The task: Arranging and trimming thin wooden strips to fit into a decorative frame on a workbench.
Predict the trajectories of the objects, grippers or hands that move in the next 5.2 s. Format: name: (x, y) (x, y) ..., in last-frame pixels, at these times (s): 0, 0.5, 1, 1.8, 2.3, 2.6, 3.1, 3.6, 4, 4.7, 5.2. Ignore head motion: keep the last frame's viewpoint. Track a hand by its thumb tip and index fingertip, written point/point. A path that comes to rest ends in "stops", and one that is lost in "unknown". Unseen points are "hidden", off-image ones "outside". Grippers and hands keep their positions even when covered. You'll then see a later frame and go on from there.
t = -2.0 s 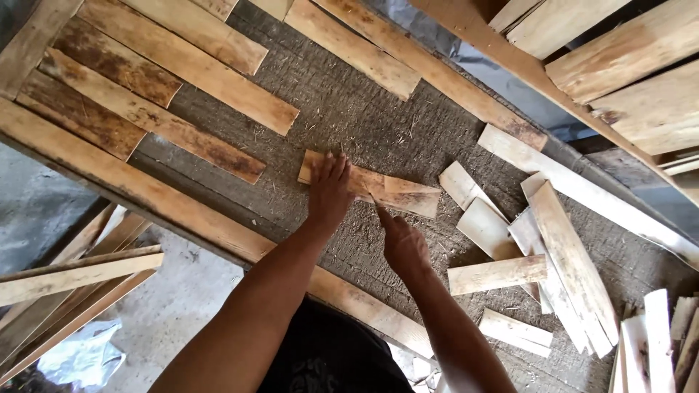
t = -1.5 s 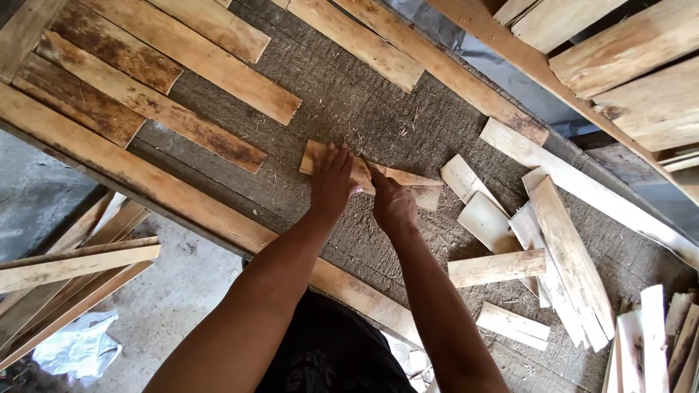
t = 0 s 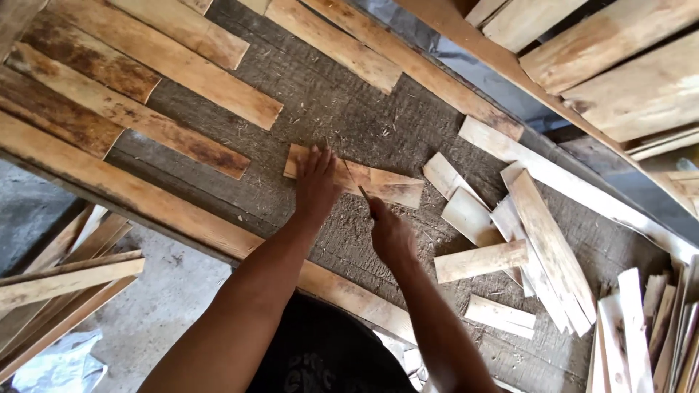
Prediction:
stained brown wooden strip: (354, 178) (359, 177) (355, 176) (354, 164) (351, 161) (350, 157) (350, 155) (352, 154) (351, 160) (348, 158) (349, 155)
red utility knife: (370, 204) (408, 252) (408, 253) (405, 249) (402, 210) (388, 184) (387, 183) (387, 200) (390, 218) (386, 184) (384, 186)
left hand: (342, 189)/(333, 154) (346, 187)/(351, 161) (343, 184)/(354, 166) (336, 162)/(371, 158) (365, 191)/(367, 156) stops
right hand: (379, 217)/(371, 200) (411, 254)/(414, 246) (402, 203)/(411, 181) (407, 258)/(413, 250) (404, 228)/(401, 202) (393, 197)/(385, 176) (390, 200)/(383, 178) (394, 216)/(387, 194) (395, 235)/(387, 211) (391, 201)/(384, 177) (391, 207)/(383, 181)

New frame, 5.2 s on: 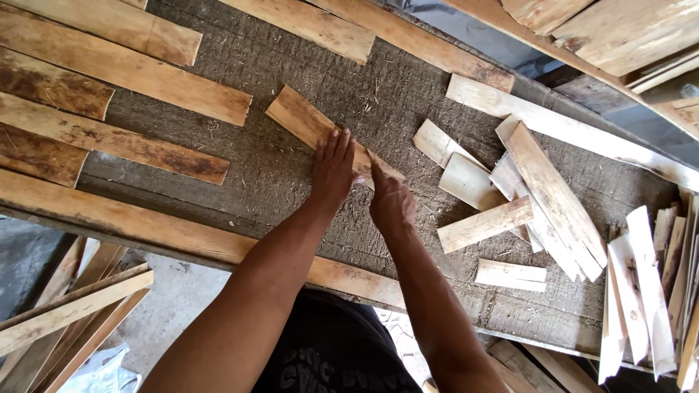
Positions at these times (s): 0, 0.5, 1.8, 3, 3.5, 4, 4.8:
stained brown wooden strip: (334, 142) (335, 144) (335, 153) (340, 157) (348, 170) (342, 167) (342, 166)
red utility knife: (376, 169) (385, 200) (438, 220) (444, 225) stops
left hand: (361, 180)/(351, 137) (359, 175)/(351, 136) (352, 187)/(372, 156) (309, 167)/(319, 142) (316, 181)/(325, 156) (328, 195)/(333, 169) (274, 145)/(268, 120)
right hand: (387, 189)/(374, 163) (397, 225)/(384, 201) (433, 247)/(439, 209) (381, 205)/(393, 188) (402, 192)/(402, 177) (359, 219)/(377, 185) (401, 216)/(409, 206)

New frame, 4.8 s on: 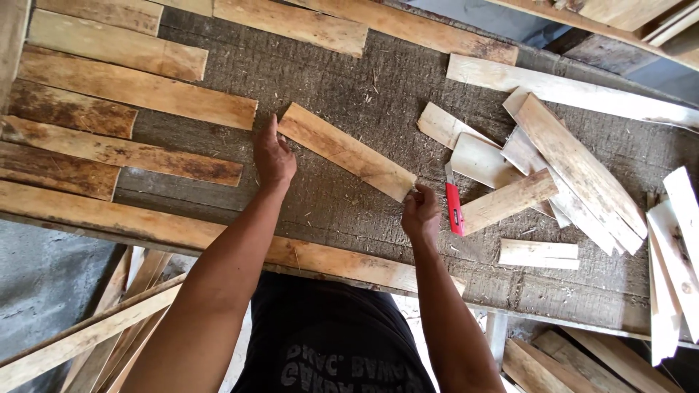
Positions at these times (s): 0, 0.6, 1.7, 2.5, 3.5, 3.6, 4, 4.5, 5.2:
stained brown wooden strip: (346, 152) (318, 135) (226, 34) stops
left hand: (279, 137)/(271, 114) (236, 120)/(234, 111) (143, 27)/(145, 24) (145, 29)/(145, 25) (151, 35)/(150, 31) (151, 34)/(149, 31) (150, 34)/(146, 33) (148, 34)/(142, 37) (148, 37)/(139, 38)
right hand: (410, 196)/(417, 186) (388, 168)/(396, 160) (301, 62)/(307, 54) (300, 65)/(306, 57) stops

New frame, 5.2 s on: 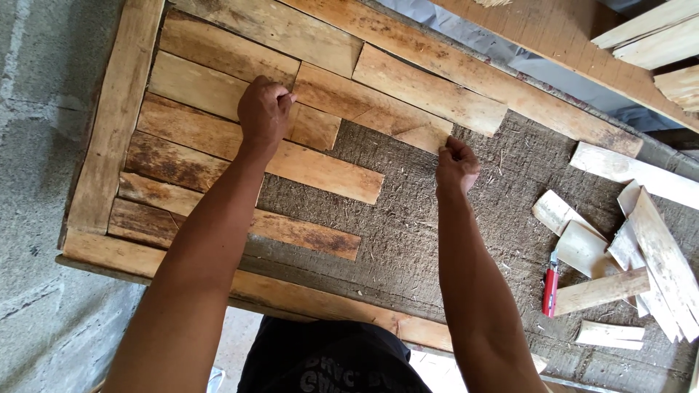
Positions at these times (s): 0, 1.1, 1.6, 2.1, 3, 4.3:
stained brown wooden strip: (372, 108) (369, 110) (369, 109) (368, 108) (371, 107) (382, 224)
pale speckled wooden strip: (601, 291) (601, 291) (601, 291) (601, 291) (601, 291) (608, 357)
left hand: (293, 96)/(284, 97) (289, 87)/(281, 89) (292, 88)/(284, 92) (292, 89)/(283, 93) (268, 108)/(268, 113) (422, 382)/(422, 344)
right hand: (441, 147)/(448, 140) (441, 148)/(449, 139) (441, 148)/(448, 141) (442, 147)/(448, 140) (451, 144)/(453, 140) (576, 357)/(587, 352)

